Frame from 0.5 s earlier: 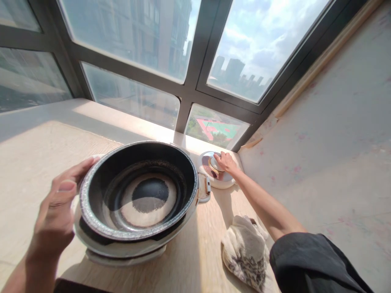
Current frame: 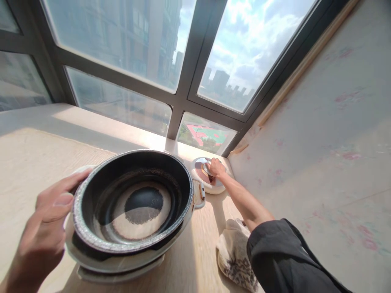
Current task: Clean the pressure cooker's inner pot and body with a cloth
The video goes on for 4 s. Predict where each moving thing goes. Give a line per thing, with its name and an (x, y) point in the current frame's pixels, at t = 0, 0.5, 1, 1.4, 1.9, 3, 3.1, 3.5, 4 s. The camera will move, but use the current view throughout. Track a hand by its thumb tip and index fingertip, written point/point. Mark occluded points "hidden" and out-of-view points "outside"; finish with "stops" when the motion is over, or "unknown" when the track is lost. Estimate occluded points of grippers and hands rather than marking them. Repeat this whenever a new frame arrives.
round white and brown pressure cooker lid: (208, 175) (219, 163) (176, 178) (163, 186) (153, 189) (145, 192) (143, 193) (142, 195) (141, 196)
right hand: (206, 163)/(212, 162) (218, 144)/(222, 144) (167, 145)/(178, 140) (150, 156)/(165, 152) (140, 162)/(154, 153) (131, 167)/(146, 157) (131, 168)/(145, 159) (130, 171)/(143, 161) (130, 176)/(134, 160)

